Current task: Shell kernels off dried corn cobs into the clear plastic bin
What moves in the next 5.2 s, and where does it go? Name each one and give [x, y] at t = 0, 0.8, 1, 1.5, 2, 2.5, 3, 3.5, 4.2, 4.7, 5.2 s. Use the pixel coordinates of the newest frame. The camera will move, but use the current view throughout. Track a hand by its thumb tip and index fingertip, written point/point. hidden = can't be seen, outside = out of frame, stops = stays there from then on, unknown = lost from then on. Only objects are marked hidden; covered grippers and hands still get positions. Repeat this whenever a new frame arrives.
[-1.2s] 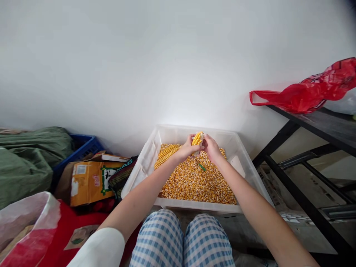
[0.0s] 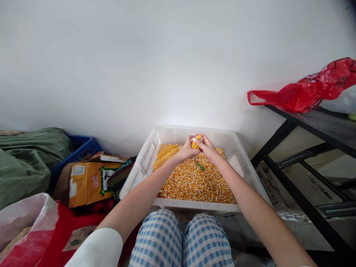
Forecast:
left hand: [202, 151]/[198, 140] [203, 151]/[198, 138] [201, 154]/[198, 139] [203, 151]/[197, 136] [204, 150]/[196, 135] [198, 151]/[194, 144] [202, 153]/[199, 151] [199, 154]/[198, 148] [203, 151]/[201, 148] stops
right hand: [196, 139]/[196, 135] [201, 135]/[197, 136] [199, 136]/[198, 138] [202, 135]/[197, 135] [203, 134]/[197, 134] [196, 137]/[197, 136] [200, 136]/[195, 135] [196, 138]/[195, 137] [200, 138]/[197, 136] [198, 139]/[196, 137] [203, 133]/[198, 135]

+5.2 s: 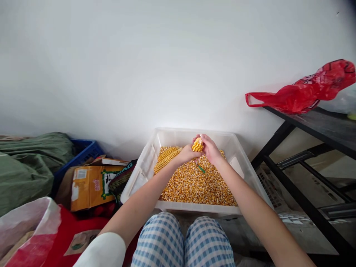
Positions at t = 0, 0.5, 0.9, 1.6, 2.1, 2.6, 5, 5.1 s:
short dried yellow corn cob: [197, 145] [197, 147] [199, 148] [193, 146] [191, 147] [191, 147] [184, 147] [184, 147]
left hand: [203, 155]/[201, 152] [202, 157]/[201, 153] [200, 156]/[200, 150] [192, 136]/[199, 148] [193, 137]/[196, 148] [190, 137]/[193, 142] unknown
right hand: [202, 136]/[197, 137] [196, 142]/[194, 139] [196, 142]/[196, 132] [197, 140]/[194, 136] [195, 141]/[193, 134] [194, 140]/[187, 141] [191, 145]/[184, 146] [192, 144]/[185, 146]

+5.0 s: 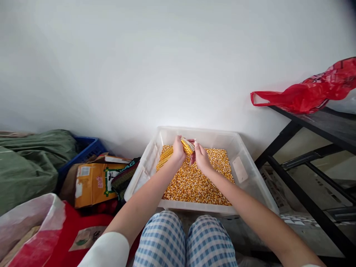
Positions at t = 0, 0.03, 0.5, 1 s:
short dried yellow corn cob: [187, 146] [188, 146] [187, 146] [193, 151]

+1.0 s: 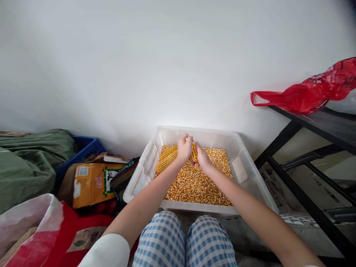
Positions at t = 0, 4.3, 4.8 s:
left hand: [192, 137]/[193, 143] [182, 136]/[185, 138] [185, 136]/[184, 139]

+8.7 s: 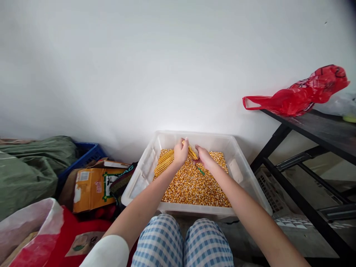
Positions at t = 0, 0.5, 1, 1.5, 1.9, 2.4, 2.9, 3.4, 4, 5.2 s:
left hand: [186, 139]/[187, 146] [187, 138]/[185, 147] [184, 138]/[181, 150] [188, 138]/[189, 146] [189, 141]/[188, 151] [189, 140]/[187, 147] [186, 140]/[185, 147] [183, 138]/[183, 146] [180, 137]/[181, 144] [177, 137]/[181, 143]
right hand: [195, 144]/[189, 150] [189, 147]/[187, 156] [190, 145]/[183, 157] [192, 144]/[185, 151] [191, 144]/[184, 153] [191, 146]/[189, 153] [191, 144]/[188, 148] [191, 145]/[188, 148] [190, 145]/[187, 149] [190, 146]/[188, 151]

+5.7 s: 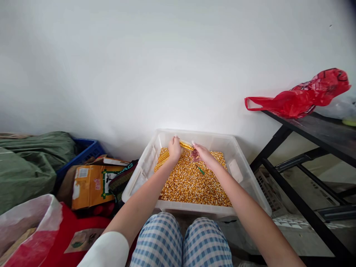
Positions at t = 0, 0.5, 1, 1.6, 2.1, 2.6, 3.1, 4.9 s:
short dried yellow corn cob: [186, 145] [185, 145] [191, 144] [197, 144] [199, 148] [199, 152] [203, 149] [202, 153]
right hand: [193, 143]/[191, 149] [194, 142]/[190, 144] [195, 143]/[194, 143] [203, 137]/[201, 144] [202, 139]/[201, 147] [204, 140]/[203, 148] [207, 137]/[207, 145] [209, 140]/[209, 147]

